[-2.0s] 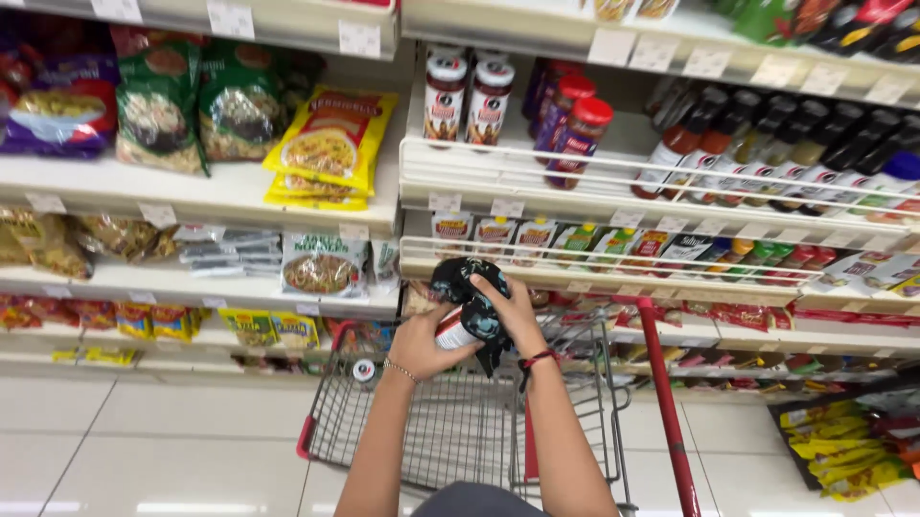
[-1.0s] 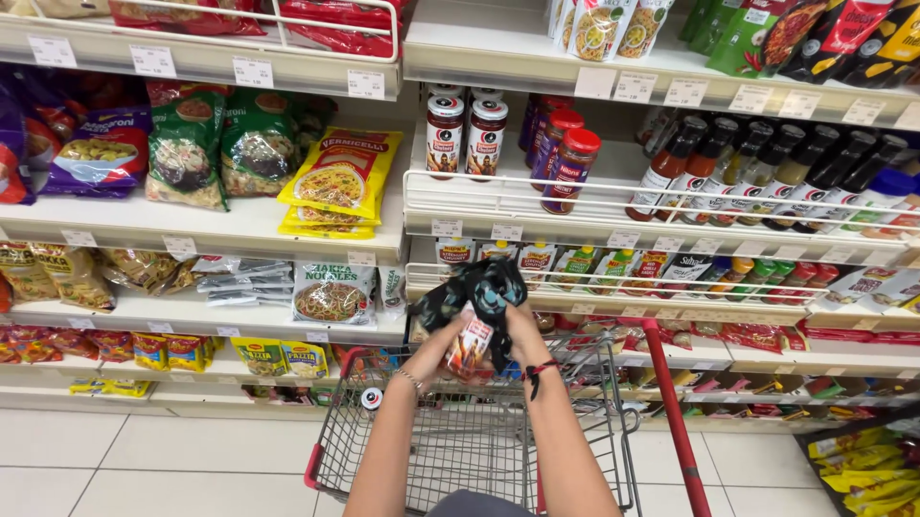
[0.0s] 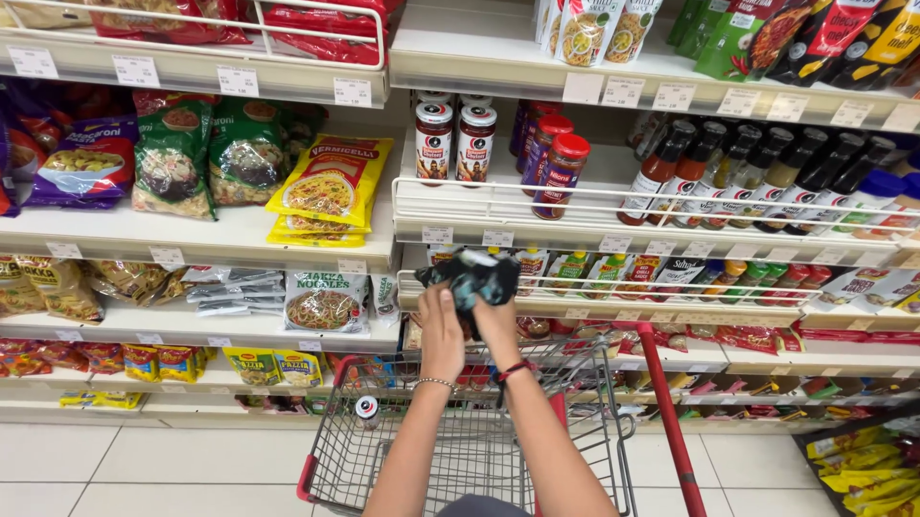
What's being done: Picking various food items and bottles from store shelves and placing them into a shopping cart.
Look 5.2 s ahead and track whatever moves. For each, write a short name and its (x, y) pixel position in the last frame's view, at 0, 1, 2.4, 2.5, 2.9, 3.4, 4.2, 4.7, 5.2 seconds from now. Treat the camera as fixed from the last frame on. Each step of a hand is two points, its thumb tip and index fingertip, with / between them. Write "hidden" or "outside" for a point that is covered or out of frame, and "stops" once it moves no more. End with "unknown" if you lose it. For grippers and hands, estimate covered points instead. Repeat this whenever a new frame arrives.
white-lidded chutney jar: (463, 287) (454, 298) (422, 379) (420, 390) (426, 346) (448, 161) (421, 146) (424, 155) (424, 154)
black patterned cloth: (474, 280) (506, 298) (471, 411) (469, 428) (448, 458) stops
left hand: (441, 293)/(450, 286) (442, 275)/(438, 267) (435, 365)/(422, 360) (408, 365)/(422, 367) (397, 321)/(413, 299) (386, 160)/(392, 154) (400, 165)/(404, 182) stops
right hand: (472, 291)/(473, 285) (520, 292)/(503, 273) (454, 398)/(463, 401) (450, 403)/(470, 402) (415, 346)/(432, 330) (431, 178)/(471, 143) (414, 157)/(443, 112) (417, 161)/(448, 126) (414, 146)/(452, 128)

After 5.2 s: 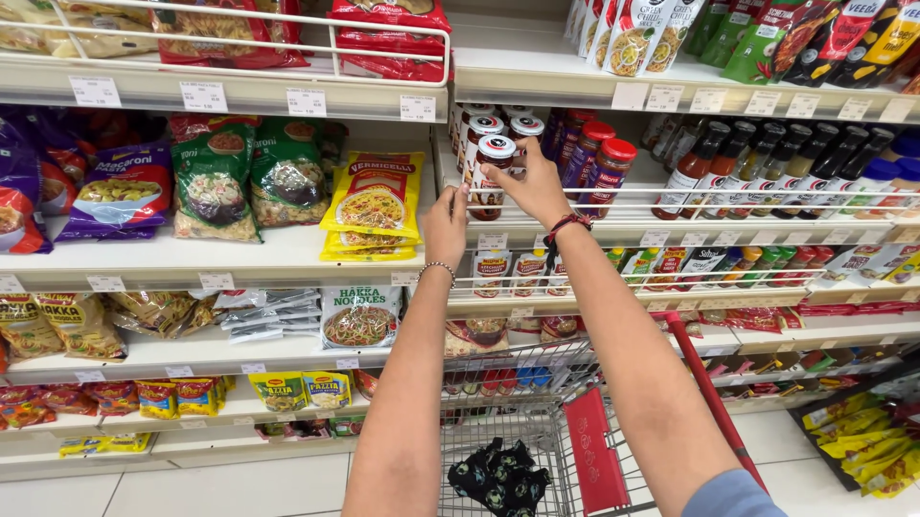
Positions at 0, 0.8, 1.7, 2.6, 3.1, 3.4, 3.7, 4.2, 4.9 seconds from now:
white-lidded chutney jar: (490, 175) (458, 205) stops
white-lidded chutney jar: (408, 417) (408, 417) (408, 417) hidden hidden (477, 408) (566, 379) (558, 374) (565, 409)
black patterned cloth: (497, 478) (497, 478) (478, 445) (422, 421) (467, 426) (508, 433) (480, 420) (563, 398) (617, 425)
left hand: (465, 187)/(462, 201) (460, 222)/(459, 206) (415, 442)/(392, 421) (429, 457)/(417, 447) (482, 460)/(462, 428) (503, 420)/(482, 400) (581, 387)/(551, 356) (567, 379)/(540, 342) (551, 390)/(540, 375)
right hand: (482, 168)/(513, 149) (503, 202)/(527, 169) (450, 467)/(450, 453) (431, 431)/(438, 410) (479, 413)/(480, 410) (512, 402)/(498, 406) (533, 375)/(514, 376) (552, 360)/(520, 357) (576, 391)/(564, 382)

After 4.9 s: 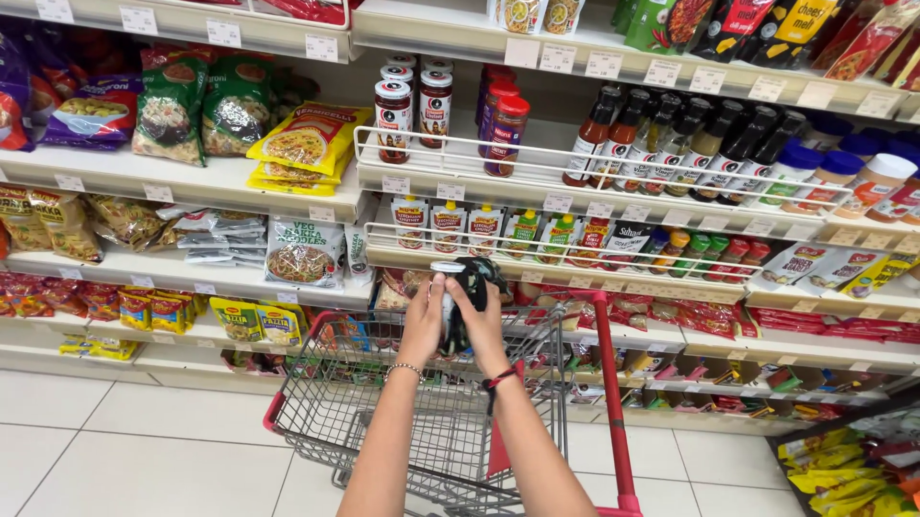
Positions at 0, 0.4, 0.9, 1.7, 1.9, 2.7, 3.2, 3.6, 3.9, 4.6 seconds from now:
white-lidded chutney jar: (447, 299) (453, 330) (459, 325) (438, 314) (424, 300) (402, 331) (423, 229) (455, 89) (448, 102) (434, 123)
black patterned cloth: (469, 299) (473, 336) (484, 340) (467, 330) (467, 322) (438, 376) (425, 409) stops
left hand: (438, 281)/(441, 275) (448, 288)/(464, 306) (450, 290)/(456, 316) (415, 278)/(429, 291) (406, 256)/(436, 301) (383, 312)/(401, 331) (387, 208)/(404, 212) (399, 136)/(363, 105) (406, 151)/(369, 119) (390, 146)/(368, 120)
right hand: (458, 283)/(457, 280) (465, 298)/(459, 295) (476, 299)/(472, 296) (448, 277)/(448, 277) (446, 266)/(442, 273) (399, 310)/(426, 300) (397, 234)/(417, 205) (421, 99)/(454, 68) (420, 106)/(453, 70) (412, 106)/(426, 80)

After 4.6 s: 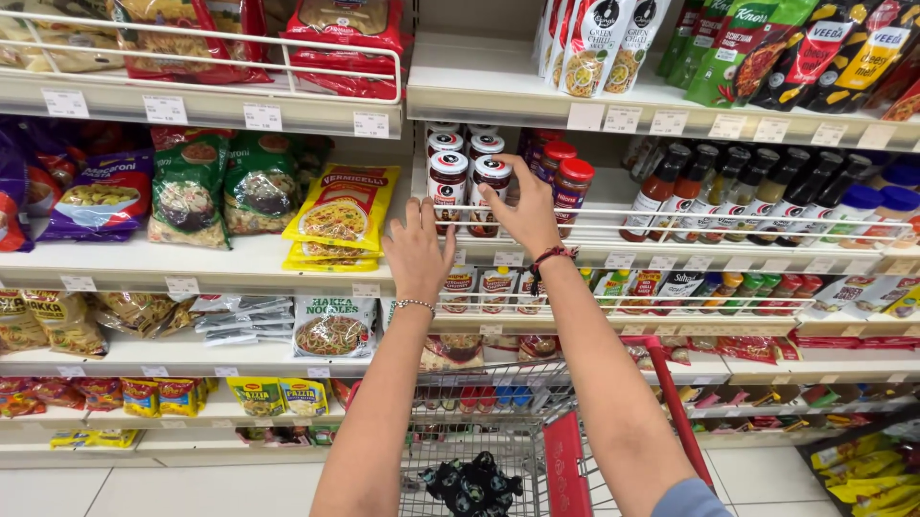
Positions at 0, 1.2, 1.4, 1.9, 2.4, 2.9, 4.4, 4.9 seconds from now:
wire shopping cart with red handle: (503, 448) (503, 448) (503, 448) (503, 448) (505, 453) (567, 471) (695, 459) (690, 449)
left hand: (450, 227)/(424, 201) (450, 232)/(426, 204) (453, 236)/(429, 202) (492, 456)/(487, 439) (499, 515)/outside outside outside outside
right hand: (481, 188)/(495, 158) (483, 201)/(519, 144) (488, 209)/(531, 153) (526, 427)/(535, 390) outside/(587, 501) outside outside outside

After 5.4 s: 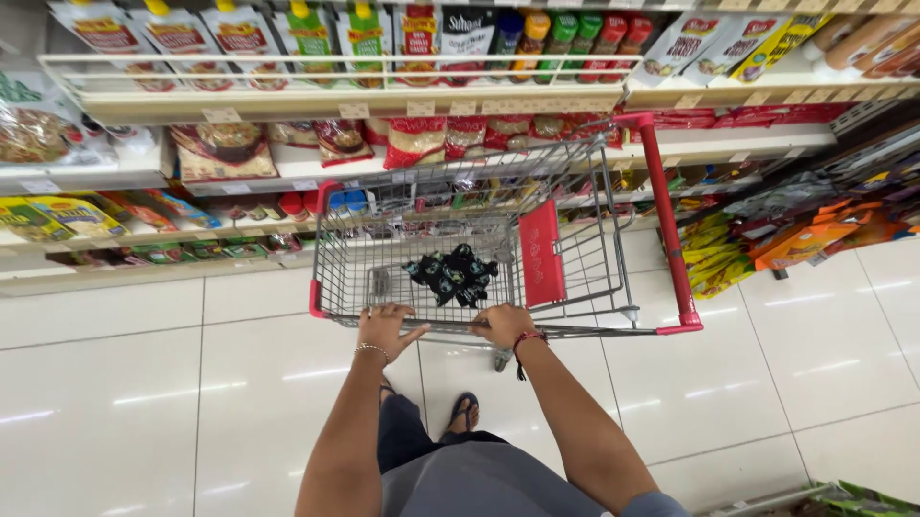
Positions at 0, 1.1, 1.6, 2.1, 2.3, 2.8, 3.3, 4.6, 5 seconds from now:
black patterned cloth: (451, 276) (451, 276) (451, 276) (451, 276) (451, 276) (439, 269) (371, 240) (478, 87) (487, 74)
red sauce bottle with black cap: hidden outside outside (322, 74) (362, 202) (378, 292) (391, 276) (440, 57) (448, 49)
left hand: (432, 334)/(409, 314) outside outside (352, 91)/(307, 43) (373, 198)/(354, 178) (385, 288)/(375, 285) (376, 259)/(380, 262) (410, 49)/(394, 79) (413, 8)/outside
right hand: (469, 332)/(476, 326) outside outside (395, 51)/(395, 28) (412, 191)/(413, 177) (423, 287)/(423, 274) (400, 243)/(392, 236) (457, 56)/(444, 49) (458, 53)/(452, 53)

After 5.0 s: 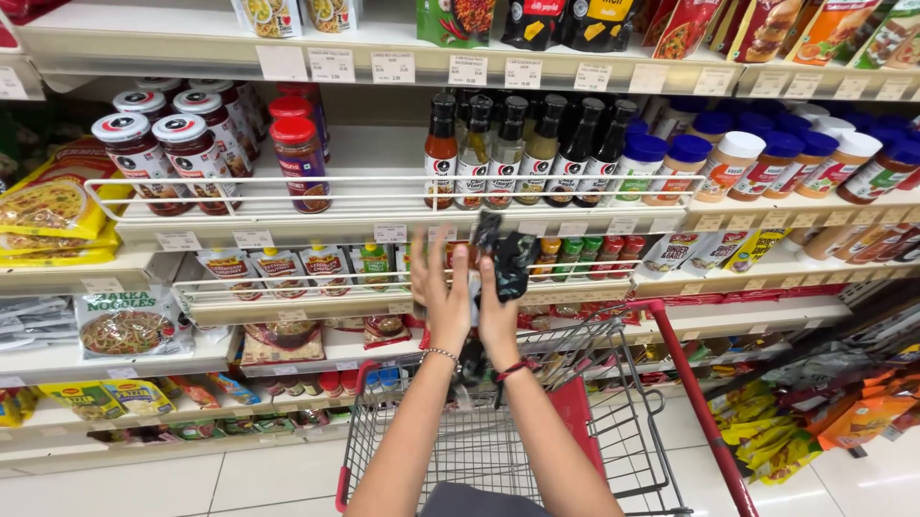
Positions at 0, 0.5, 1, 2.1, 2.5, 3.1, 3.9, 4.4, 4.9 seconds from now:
black patterned cloth: (503, 280) (454, 382) (479, 418) (437, 461) (437, 461) (437, 461) (437, 461) (437, 461) (453, 460)
red sauce bottle with black cap: (476, 266) (458, 292) (463, 375) (356, 158) (367, 130) (364, 143) (362, 179) (362, 179) hidden
red sauce bottle with black cap: (440, 158) (440, 158) (440, 158) (440, 158) (440, 158) (409, 158) (427, 231) (444, 393) (428, 466)
left hand: (454, 250)/(431, 228) (476, 277)/(449, 268) (477, 383)/(461, 356) (378, 162)/(340, 137) (387, 149)/(351, 130) (380, 159)/(347, 131) (441, 247)/(412, 186) (458, 405)/(447, 395) (441, 477)/(419, 478)
right hand: (483, 265)/(478, 261) (477, 290)/(460, 289) (469, 382)/(464, 373) (424, 170)/(418, 149) (414, 125)/(427, 95) (395, 137)/(400, 101) (429, 201)/(451, 172) (444, 362)/(452, 352) (465, 475)/(468, 469)

